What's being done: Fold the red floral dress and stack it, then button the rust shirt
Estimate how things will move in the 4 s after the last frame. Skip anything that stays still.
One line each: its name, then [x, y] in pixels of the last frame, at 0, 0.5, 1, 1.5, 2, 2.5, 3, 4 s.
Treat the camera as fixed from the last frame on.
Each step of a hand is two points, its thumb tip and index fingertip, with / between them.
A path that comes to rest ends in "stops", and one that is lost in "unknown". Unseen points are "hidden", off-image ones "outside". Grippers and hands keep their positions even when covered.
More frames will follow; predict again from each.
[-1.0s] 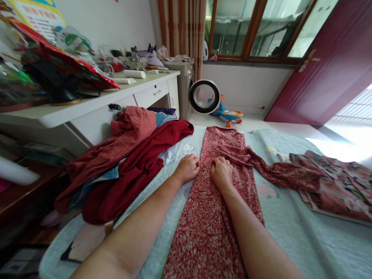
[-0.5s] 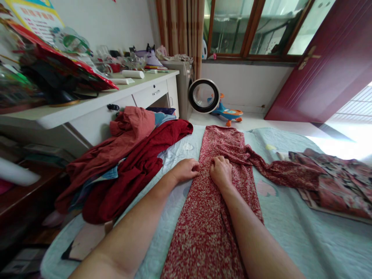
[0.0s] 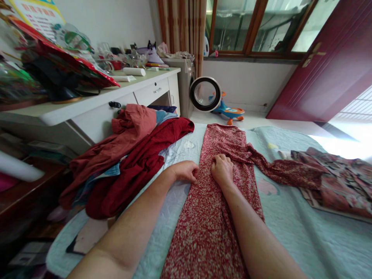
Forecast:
left hand: [196, 185]/[193, 180] [199, 167]/[202, 168] [199, 172]/[202, 173] [195, 183]/[202, 182] [189, 212]/[197, 204] [185, 229]/[192, 226] [179, 227]/[186, 223] [175, 220]/[186, 219]
right hand: [214, 162]/[213, 159] [214, 162]/[213, 159] [214, 162]/[213, 159] [203, 166]/[198, 162] [195, 172]/[199, 163] [193, 172]/[199, 165] [194, 173]/[198, 166] [172, 239]/[184, 203]

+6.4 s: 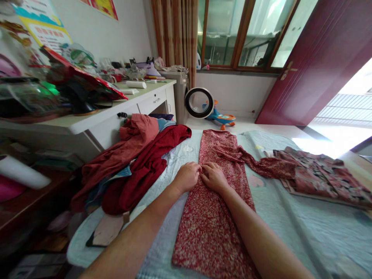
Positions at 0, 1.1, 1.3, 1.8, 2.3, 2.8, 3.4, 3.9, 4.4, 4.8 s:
red floral dress: [216, 188] [221, 182] [222, 181] [223, 179] [220, 183] stops
left hand: [197, 173]/[201, 173] [213, 158]/[209, 152] [213, 158]/[209, 151] [213, 157]/[212, 150] [223, 148]/[229, 157] [219, 171]/[220, 165] [213, 189]/[214, 180] [209, 202]/[208, 186] [207, 213]/[210, 197] [202, 208]/[205, 192]

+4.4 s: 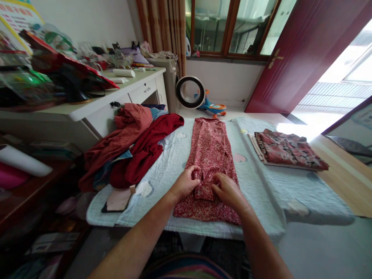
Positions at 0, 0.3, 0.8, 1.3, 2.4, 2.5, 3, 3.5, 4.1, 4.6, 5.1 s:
left hand: [199, 182]/[201, 170] [194, 179]/[196, 167] [203, 181]/[205, 176] [203, 154]/[207, 154] unknown
right hand: [215, 184]/[214, 185] [221, 172]/[218, 172] [231, 153]/[228, 151] [222, 146]/[223, 149] [223, 147]/[220, 147] [222, 147]/[220, 148] [223, 147]/[221, 148] [224, 147]/[221, 147] [220, 149]/[217, 148] [224, 150]/[221, 150] [224, 150]/[222, 150]

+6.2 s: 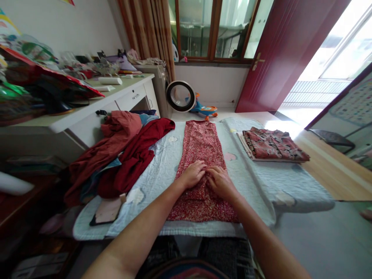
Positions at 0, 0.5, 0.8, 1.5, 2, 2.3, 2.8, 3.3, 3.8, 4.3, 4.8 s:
left hand: [205, 173]/[208, 168] [203, 182]/[206, 175] [201, 180]/[206, 175] [199, 180]/[205, 177] [201, 183]/[205, 177] [202, 176]/[204, 166] [190, 163]/[190, 158] [187, 159]/[188, 157] [188, 161]/[190, 159] stops
right hand: [210, 177]/[206, 172] [208, 192]/[202, 186] [207, 194]/[199, 190] [205, 198]/[200, 193] [206, 197]/[202, 196] [206, 196]/[203, 196] [206, 196]/[203, 196] [206, 196]/[203, 196] [206, 197]/[204, 196] [206, 197]/[204, 195] [211, 192]/[208, 189]

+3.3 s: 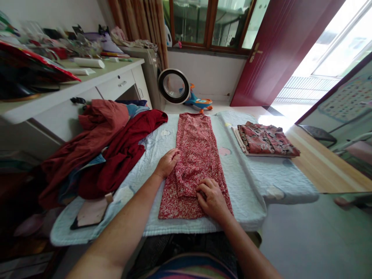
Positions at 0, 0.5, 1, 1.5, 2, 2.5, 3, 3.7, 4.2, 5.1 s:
left hand: [179, 155]/[181, 152] [180, 156]/[183, 154] [181, 157]/[183, 154] [180, 159]/[182, 154] [180, 158]/[182, 154] [180, 157]/[182, 152] [208, 205]/[212, 192] [193, 192]/[197, 182] [195, 221]/[198, 198] [192, 210]/[200, 197]
right hand: [199, 193]/[196, 193] [199, 193]/[196, 193] [199, 194]/[197, 192] [205, 189]/[201, 186] [210, 185]/[208, 181] [210, 184]/[207, 184] [220, 178]/[213, 175] [213, 179]/[207, 176] [206, 201]/[203, 191] [207, 197]/[205, 200]

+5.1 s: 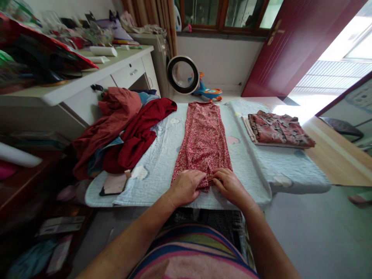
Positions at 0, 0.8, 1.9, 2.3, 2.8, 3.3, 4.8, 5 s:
red floral dress: [204, 144] [204, 145] [203, 141] [204, 140] [204, 141] [206, 133] [204, 129] [204, 129]
left hand: [200, 189]/[207, 179] [201, 180]/[206, 179] [199, 167]/[203, 168] [202, 163]/[204, 162] [201, 167]/[200, 167] [204, 142]/[209, 141] [186, 122]/[185, 119] [185, 122]/[185, 119]
right hand: [213, 179]/[211, 181] [210, 180]/[202, 176] [211, 165]/[206, 167] [221, 172]/[213, 166] [233, 168]/[226, 166] [232, 142]/[229, 144] [223, 125]/[224, 121] [222, 125]/[224, 120]

